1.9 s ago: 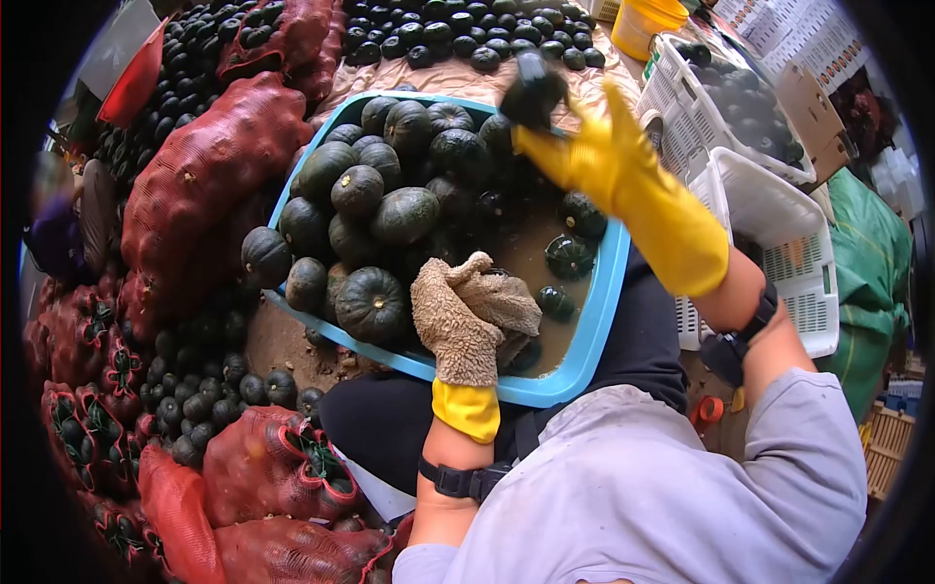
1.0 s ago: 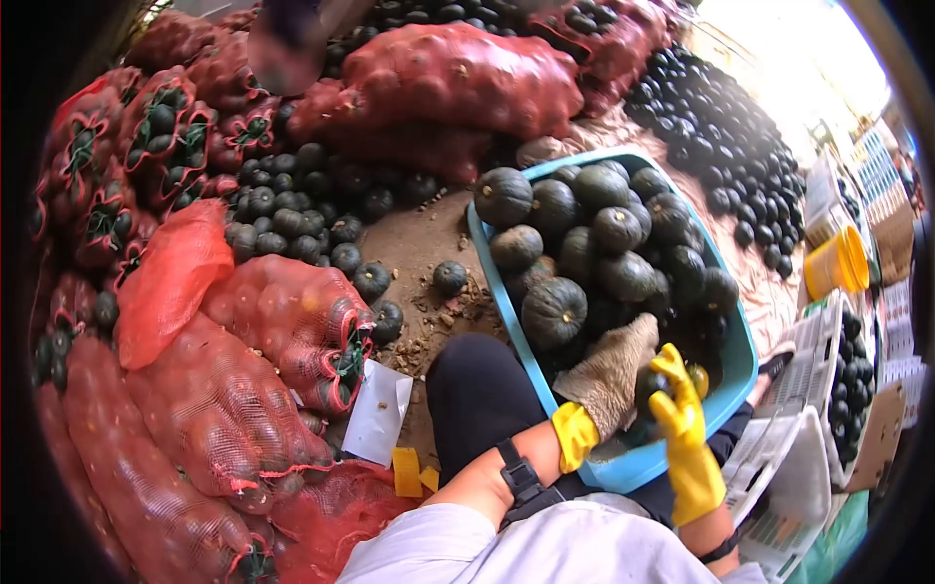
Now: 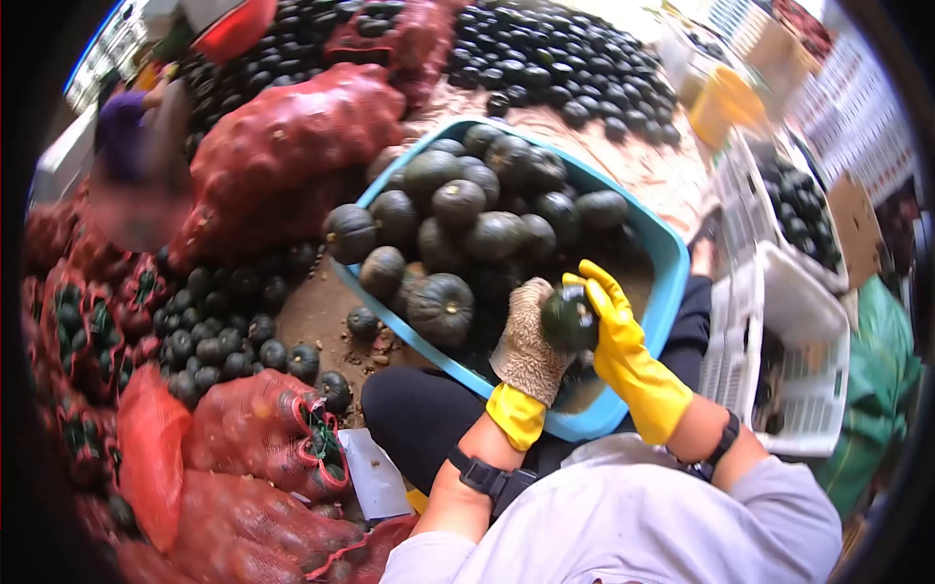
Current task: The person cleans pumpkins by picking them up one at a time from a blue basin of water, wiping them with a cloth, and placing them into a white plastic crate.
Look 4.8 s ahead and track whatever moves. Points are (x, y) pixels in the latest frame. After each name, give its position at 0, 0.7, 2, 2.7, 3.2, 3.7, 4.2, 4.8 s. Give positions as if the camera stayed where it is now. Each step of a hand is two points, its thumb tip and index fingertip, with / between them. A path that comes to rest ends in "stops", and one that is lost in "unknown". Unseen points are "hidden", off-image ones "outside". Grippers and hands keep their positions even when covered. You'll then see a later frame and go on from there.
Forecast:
dark green pumpkin: (570, 318) (566, 329) (843, 303) hidden hidden hidden hidden hidden
dark green pumpkin: hidden hidden hidden (610, 307) (575, 335) (569, 349) (563, 326) (569, 332)
left hand: (582, 321)/(561, 291) (573, 328)/(563, 293) (555, 324)/(550, 312) (563, 340)/(554, 315) (600, 330)/(584, 292) (588, 348)/(581, 305) (582, 334)/(564, 296) (582, 335)/(566, 294)
right hand: (582, 293)/(578, 274) (565, 340)/(566, 287) (797, 288)/(780, 260) (592, 328)/(600, 286) (559, 341)/(574, 301) (562, 331)/(566, 302) (575, 323)/(569, 291) (563, 352)/(573, 286)

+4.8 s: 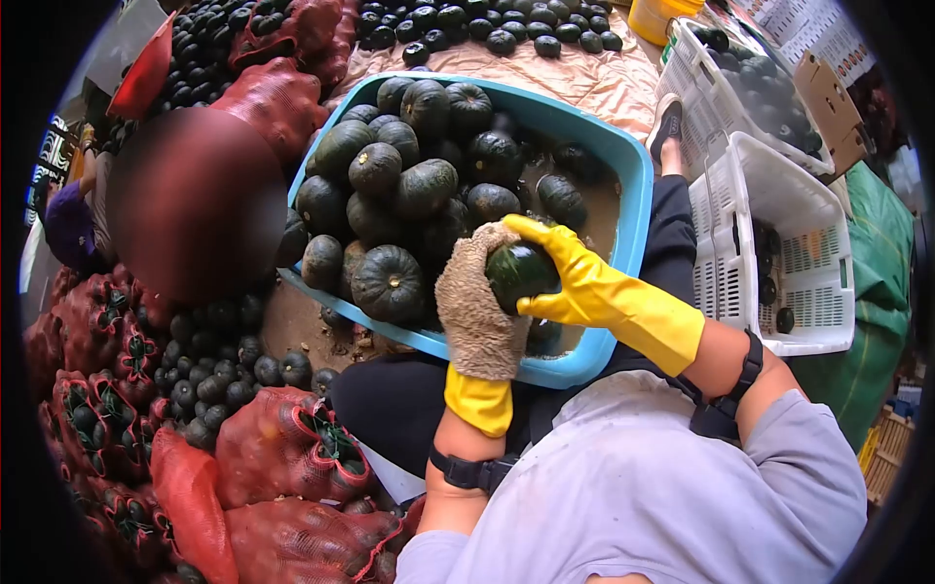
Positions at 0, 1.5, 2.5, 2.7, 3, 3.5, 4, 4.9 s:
beige wiping cloth: (475, 307) (497, 290) (493, 299) (482, 302) (472, 305) (491, 314) (462, 310) (519, 303)
dark green pumpkin: hidden (555, 201) (532, 258) (529, 276) (535, 292) (524, 263) hidden hidden
left hand: (539, 276)/(506, 235) (492, 244)/(499, 237) (560, 282)/(530, 222) (554, 272)/(529, 237) (548, 289)/(518, 243) (537, 261)/(514, 241) (448, 260)/(471, 254) (565, 280)/(524, 219)
right hand: (522, 300)/(514, 224) (552, 183)/(551, 176) (530, 251)/(523, 218) (530, 256)/(521, 225) (540, 302)/(518, 239) (526, 278)/(526, 228) (541, 102)/(521, 89) (518, 234)/(538, 192)

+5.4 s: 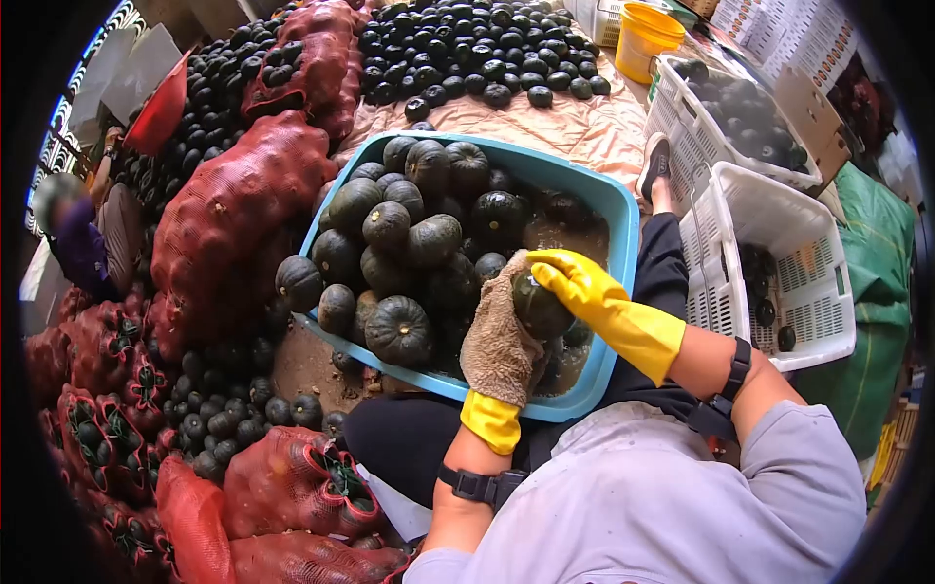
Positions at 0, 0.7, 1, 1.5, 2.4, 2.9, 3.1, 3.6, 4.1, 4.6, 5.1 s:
beige wiping cloth: (500, 336) (495, 351) (484, 354) (473, 349) (488, 339) (505, 342) (498, 339) (488, 347) (477, 347) (492, 338) (519, 338)
dark green pumpkin: (544, 302) (522, 303) (513, 315) (476, 120) hidden hidden hidden hidden hidden hidden hidden
green pumpkin with yellow patch: hidden hidden hidden hidden hidden (527, 289) (521, 279) (508, 310) (501, 306) (523, 309) (812, 199)
left hand: (554, 322)/(527, 270) (545, 313)/(520, 278) (532, 309)/(504, 288) (469, 301)/(486, 312) (503, 298)/(502, 288) (554, 311)/(529, 278) (547, 313)/(512, 264) (535, 300)/(509, 283) (509, 297)/(488, 282) (527, 305)/(507, 278) (537, 327)/(530, 317)
right hand: (527, 300)/(517, 271) (531, 301)/(527, 272) (518, 322)/(515, 280) (520, 124)/(491, 110) (542, 288)/(546, 279) (508, 299)/(512, 270) (507, 294)/(509, 265) (514, 283)/(508, 263) (499, 315)/(498, 281) (519, 324)/(534, 282) (604, 321)/(582, 292)

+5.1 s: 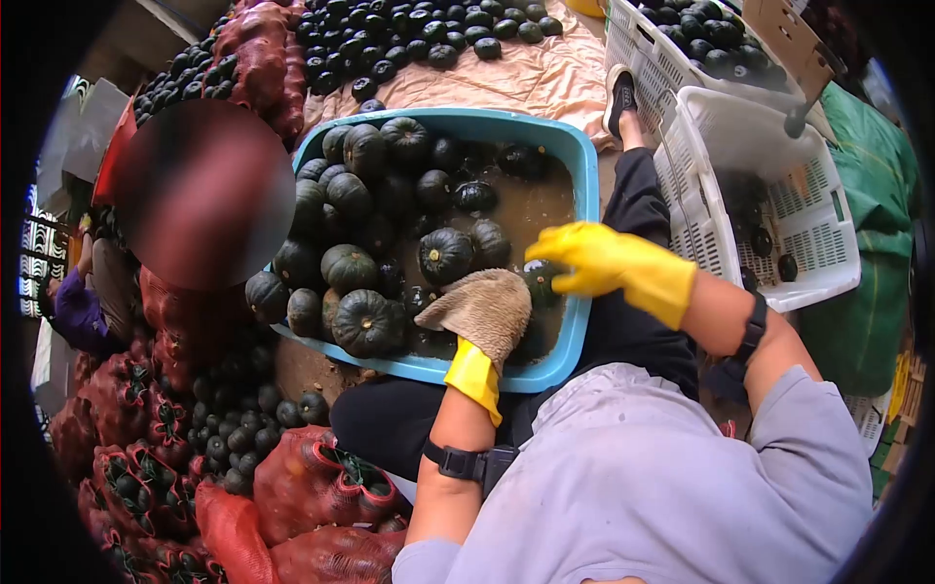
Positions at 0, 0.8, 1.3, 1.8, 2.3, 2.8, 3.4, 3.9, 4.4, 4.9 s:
beige wiping cloth: (484, 310) (450, 314) (464, 316) (436, 323) (440, 322) (438, 337) (456, 326) (437, 338) (452, 326) (455, 319)
dark green pumpkin: (544, 280) (476, 316) (464, 232) (477, 301) (481, 300) (469, 304) (467, 264) (416, 105) hidden hidden
dark green pumpkin: hidden hidden hidden hidden (461, 254) (461, 254) (461, 254) (461, 254) (484, 249) (480, 263)
left hand: (500, 295)/(492, 286) (483, 291)/(461, 238) (503, 277)/(456, 230) (489, 282)/(462, 257) (494, 312)/(454, 263) (481, 292)/(456, 266) (492, 284)/(446, 246) (455, 303)/(448, 290) (483, 299)/(471, 279) (479, 285)/(468, 272)
right hand: (569, 280)/(543, 251) (474, 336)/(450, 263) (451, 264)/(460, 210) (462, 272)/(452, 251) (479, 317)/(470, 263) (470, 317)/(468, 257) (461, 288)/(471, 229) (463, 92)/(434, 100) (484, 284)/(468, 230) (529, 291)/(501, 251)

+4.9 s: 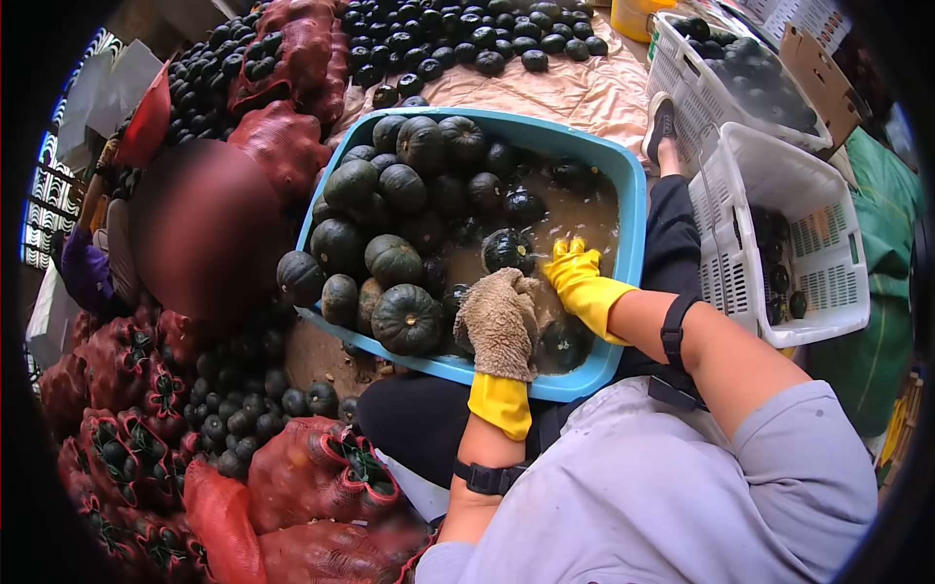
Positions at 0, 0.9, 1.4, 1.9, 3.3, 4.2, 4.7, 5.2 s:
beige wiping cloth: (498, 323) (501, 320) (499, 339) (495, 327) (472, 345) (486, 320) (499, 331) (482, 311)
dark green pumpkin: (527, 269) (523, 304) (520, 285) (527, 290) (539, 192) hidden hidden hidden
dark green pumpkin: hidden hidden hidden hidden hidden (537, 291) (525, 274) (516, 275)
left hand: (526, 291)/(516, 277) (542, 289)/(517, 243) (545, 297)/(507, 259) (542, 305)/(508, 262) (493, 319)/(493, 294) (509, 287)/(483, 281) (513, 273)/(510, 251) (515, 286)/(484, 248)
right hand: (566, 303)/(541, 260) (515, 304)/(507, 266) (521, 270)/(520, 234) (527, 312)/(521, 259) (550, 196)/(527, 187) (540, 300)/(525, 274) (513, 289)/(516, 239) (509, 271)/(494, 238)

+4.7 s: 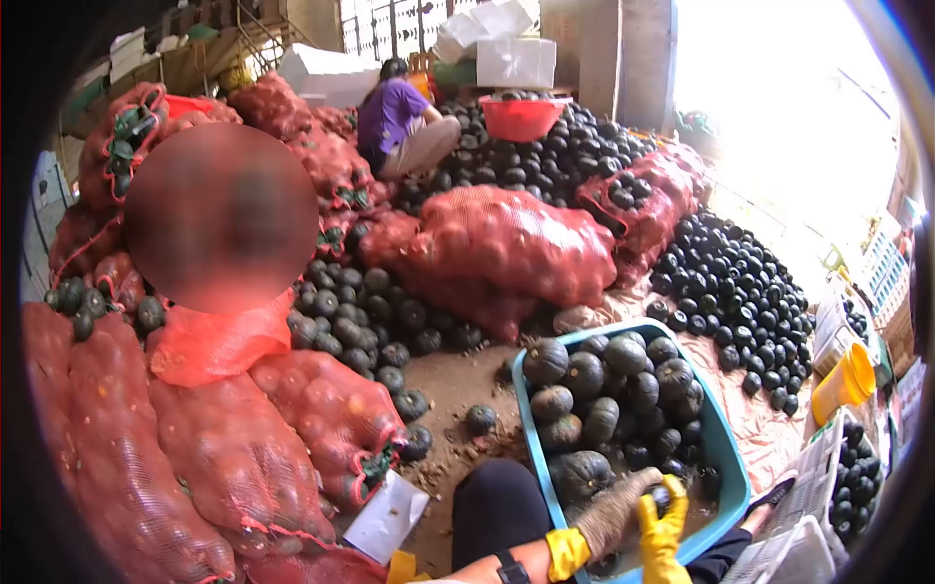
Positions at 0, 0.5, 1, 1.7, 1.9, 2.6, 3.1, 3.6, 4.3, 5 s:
beige wiping cloth: (614, 514) (617, 496) (612, 500) (619, 498) (619, 491) (607, 488) (619, 491) (631, 508) (617, 503) (616, 495)
dark green pumpkin: (657, 501) (652, 497) (648, 505) (651, 493) (643, 510) (746, 423) hidden hidden hidden hidden
dark green pumpkin: hidden hidden hidden hidden hidden (632, 550) (600, 564) (691, 484) (646, 522) (653, 496)
left hand: (660, 494)/(668, 482) (646, 502)/(661, 468) (647, 491)/(661, 474) (649, 477)/(655, 468) (653, 482)/(661, 480) (621, 446)/(637, 460) (639, 450)/(650, 463) (661, 514)/(672, 483) (647, 503)/(665, 471) (649, 501)/(665, 468)
right hand: (640, 502)/(669, 480) (650, 492)/(660, 469) (644, 514)/(668, 477) (647, 496)/(662, 480) (632, 520)/(658, 483) (759, 452)/(749, 434) (569, 565)/(578, 546) (663, 474)/(677, 467) (629, 524)/(660, 498) (669, 484)/(667, 470)

